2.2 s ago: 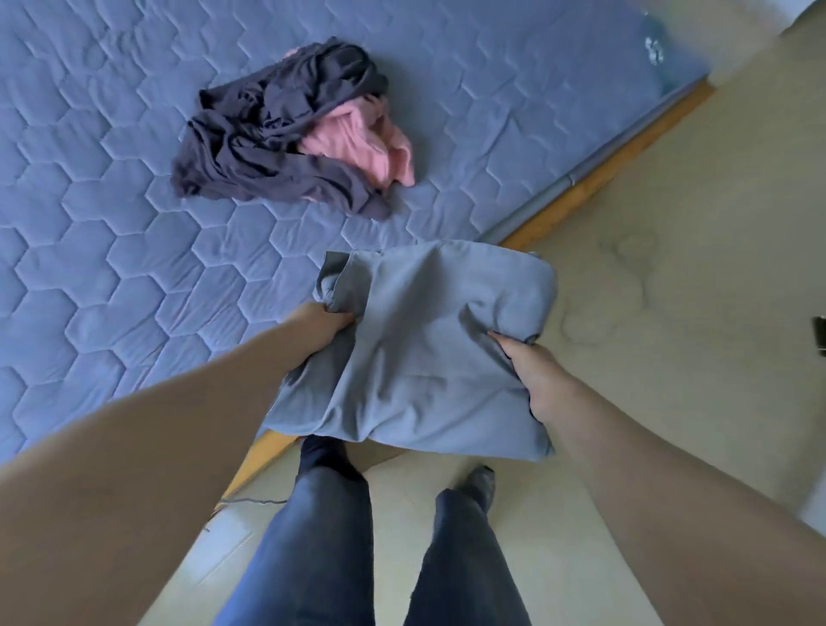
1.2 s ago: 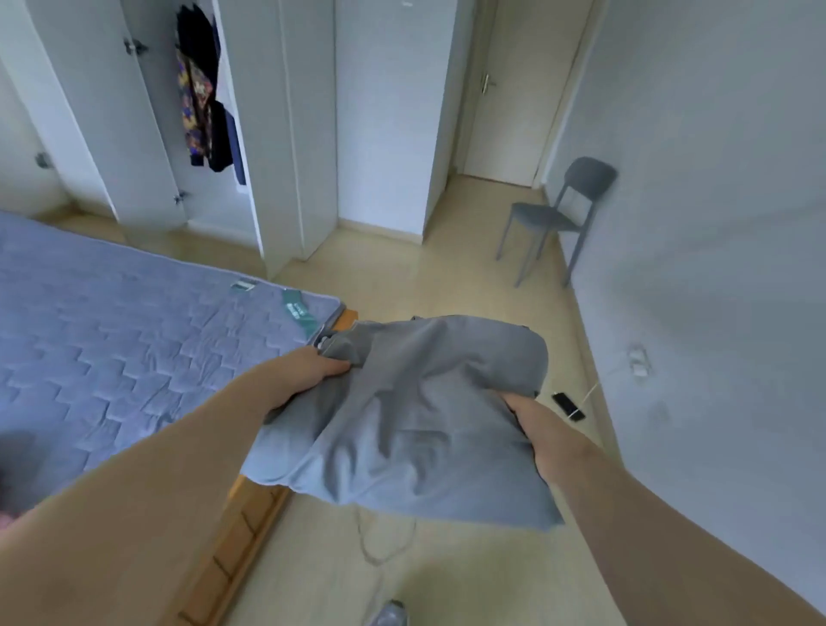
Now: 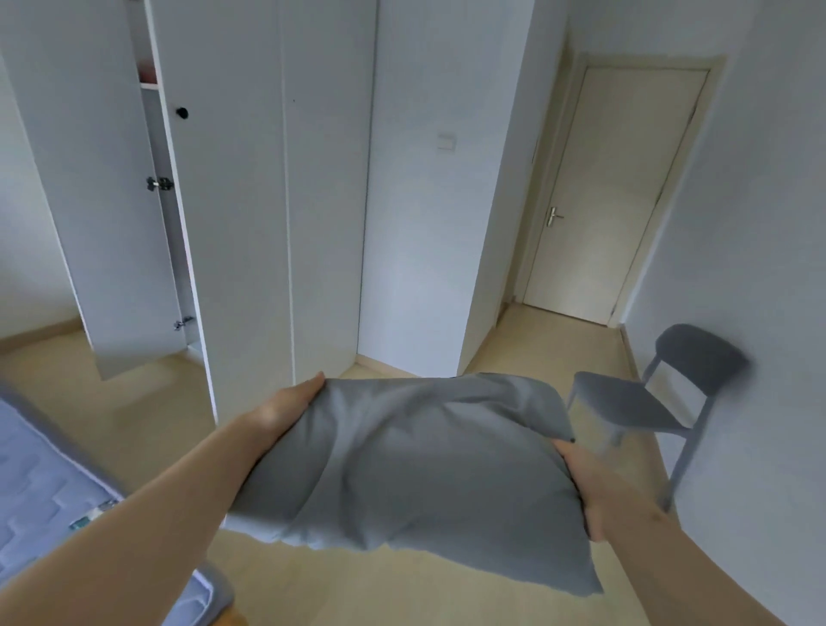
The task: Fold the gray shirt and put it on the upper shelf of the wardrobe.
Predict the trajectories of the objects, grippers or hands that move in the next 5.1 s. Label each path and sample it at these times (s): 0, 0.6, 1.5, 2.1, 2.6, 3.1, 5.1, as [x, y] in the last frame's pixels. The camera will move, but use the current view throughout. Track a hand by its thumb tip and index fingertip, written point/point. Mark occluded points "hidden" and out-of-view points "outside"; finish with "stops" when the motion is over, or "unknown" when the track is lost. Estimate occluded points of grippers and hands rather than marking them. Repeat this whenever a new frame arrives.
light gray folded shirt: [419, 471] [328, 306] [121, 271] outside [46, 157] [118, 112] [263, 98]
left hand: [328, 371]/[335, 392] [270, 271]/[271, 282] [20, 243]/[7, 264] outside outside [77, 83]/[79, 88] [202, 45]/[200, 58]
right hand: [517, 436]/[504, 450] [373, 286]/[367, 295] [148, 241]/[143, 250] [41, 185]/[35, 193] [85, 145]/[81, 151] [148, 96]/[146, 101] [268, 77]/[266, 80]

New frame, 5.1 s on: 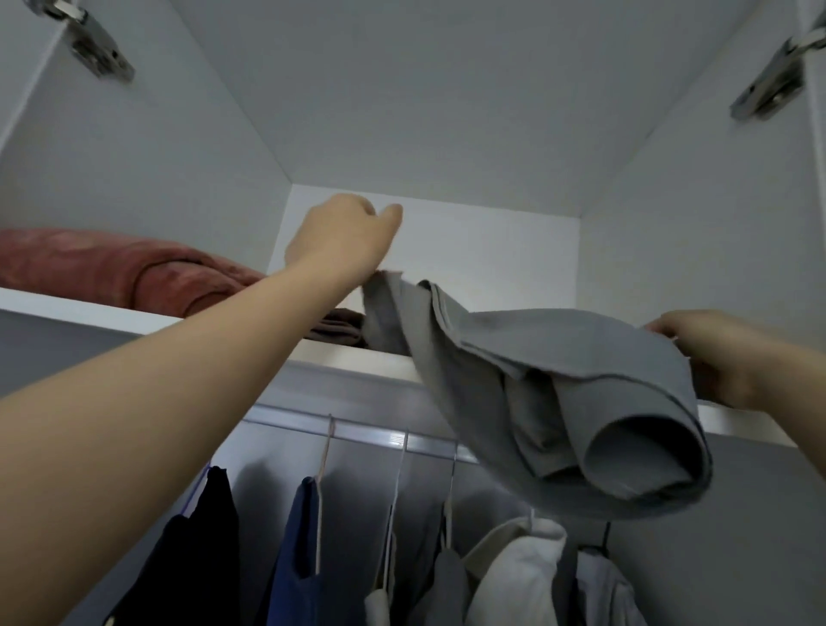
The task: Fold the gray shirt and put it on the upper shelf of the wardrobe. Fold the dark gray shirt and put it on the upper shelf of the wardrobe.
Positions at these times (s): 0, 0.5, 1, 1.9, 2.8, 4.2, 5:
light gray folded shirt: [549, 394] [552, 389] [554, 380] [568, 365] [518, 363] hidden hidden
left hand: [398, 206]/[376, 242] [422, 308]/[434, 310] [462, 292]/[471, 311] [467, 288]/[474, 267] [470, 339]/[460, 348] unknown
right hand: [638, 341]/[631, 348] [595, 313]/[581, 295] [566, 289]/[540, 320] [572, 282]/[571, 298] [535, 341]/[541, 366] unknown

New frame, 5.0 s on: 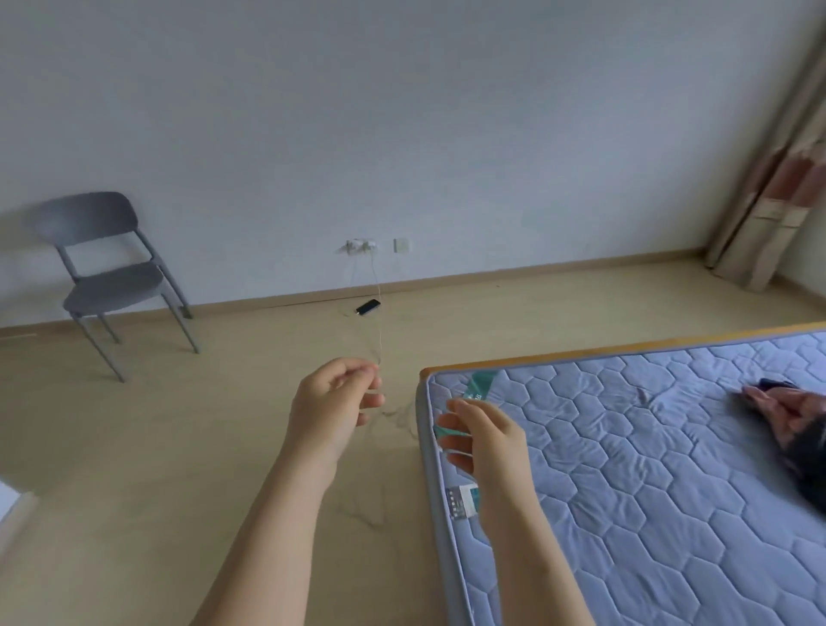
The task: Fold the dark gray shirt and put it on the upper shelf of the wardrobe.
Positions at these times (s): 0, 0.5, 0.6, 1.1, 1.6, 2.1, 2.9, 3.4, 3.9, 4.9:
left hand: [364, 369]/[379, 370] [353, 258]/[363, 256] [331, 249]/[339, 248] [347, 225]/[353, 224] [419, 181]/[423, 181] [490, 170]/[493, 171] [624, 176]/[624, 175] [749, 205]/[748, 203] outside outside
right hand: [451, 404]/[439, 403] [391, 281]/[382, 280] [380, 269]/[366, 273] [389, 231]/[378, 235] [443, 190]/[437, 190] [496, 184]/[493, 185] [633, 187]/[630, 186] [743, 222]/[740, 218] [814, 262]/[815, 255] outside

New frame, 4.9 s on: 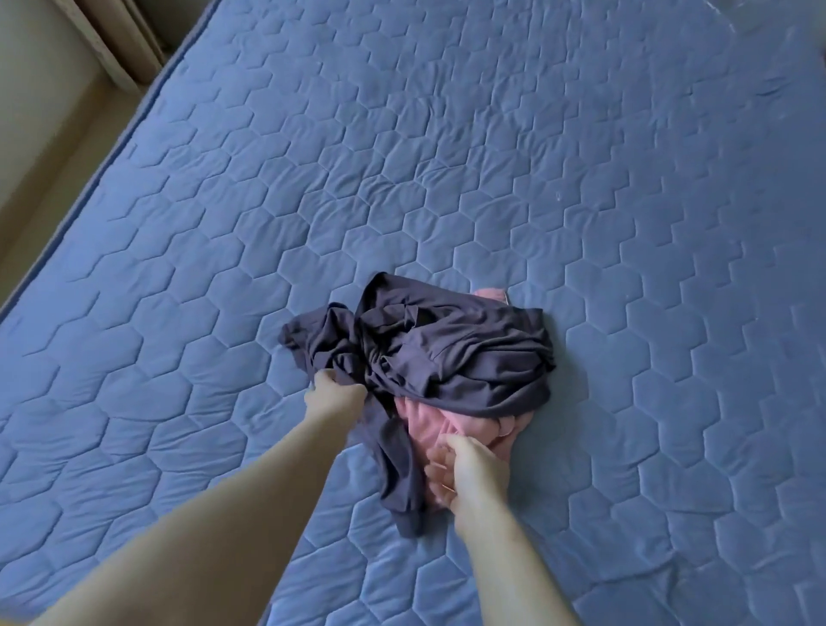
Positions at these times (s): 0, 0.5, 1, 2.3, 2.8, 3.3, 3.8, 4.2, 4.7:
dark gray long-sleeved shirt: [432, 351] [427, 353] [421, 356] [275, 299] hidden [91, 424] [200, 439] [17, 334] [43, 477]
left hand: [357, 388]/[340, 380] [337, 372]/[348, 352] [361, 364]/[362, 356] unknown
right hand: [440, 441]/[433, 441] [421, 419]/[410, 415] [427, 461]/[418, 462] unknown

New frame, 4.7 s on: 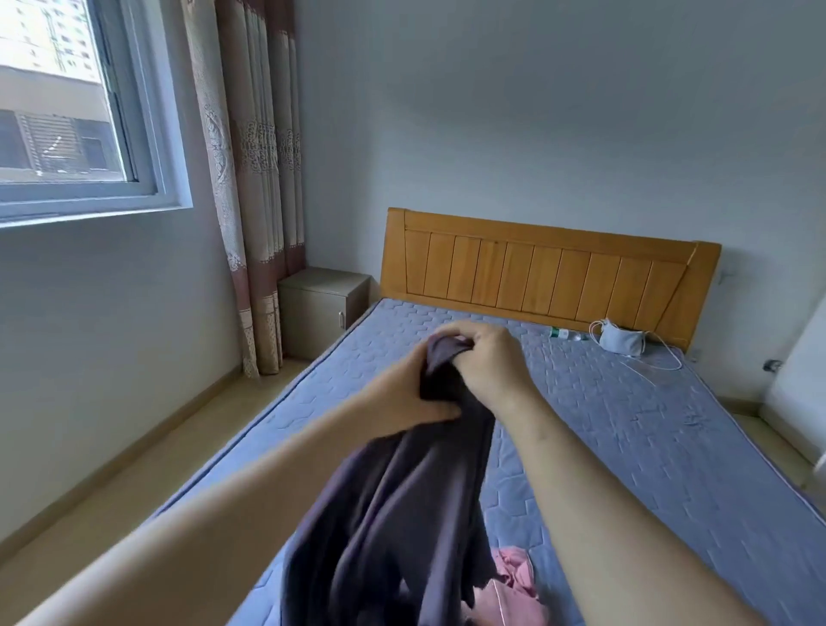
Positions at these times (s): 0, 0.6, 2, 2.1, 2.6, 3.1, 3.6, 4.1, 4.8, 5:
dark gray long-sleeved shirt: [407, 503] [424, 476] [352, 516] [337, 508] [160, 547] [209, 585] [291, 542] [295, 581] [303, 557] [294, 548]
left hand: [451, 405]/[456, 351] [361, 341]/[382, 334] [176, 374]/[192, 363] [167, 366]/[181, 357] outside/[69, 331] unknown
right hand: [449, 351]/[426, 336] [532, 372]/[516, 356] [502, 381]/[485, 381] [502, 375]/[487, 360] [405, 362]/[411, 355] [374, 399]/[387, 388] [355, 440]/[366, 426] [300, 562]/[311, 548] [278, 584]/[289, 580] [276, 574]/[287, 570]

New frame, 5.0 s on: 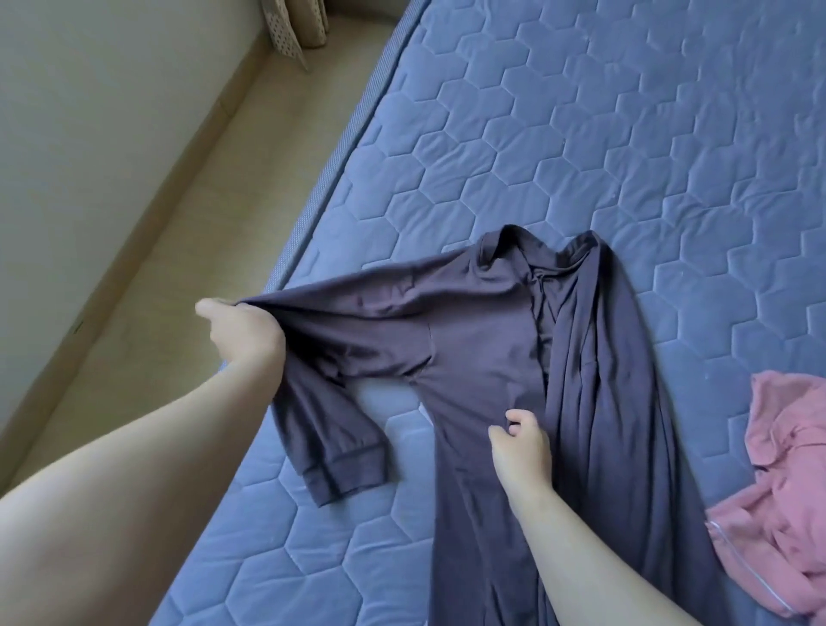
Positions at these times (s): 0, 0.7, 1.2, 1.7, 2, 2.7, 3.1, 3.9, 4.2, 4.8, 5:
dark gray long-sleeved shirt: [536, 407] [533, 420] [531, 443] [537, 457] [537, 464] [529, 473] [535, 482] [512, 415] [516, 411] [515, 413] [511, 417]
left hand: [233, 317]/[234, 305] [435, 426]/[433, 437] [439, 479]/[428, 476] outside/[473, 577] outside [384, 610]/[375, 601] [428, 527]/[420, 518] [433, 310]/[429, 295] [394, 298]/[395, 275] [438, 301]/[439, 279] [478, 326]/[474, 298]
right hand: [496, 425]/[503, 409] [508, 452]/[522, 433] [514, 514]/[531, 502] [533, 623]/[539, 599] outside/[502, 625] outside/[516, 604] [548, 555]/[553, 525] [527, 332]/[486, 338] [543, 294]/[537, 287] [530, 340]/[532, 332] [516, 375]/[512, 368]

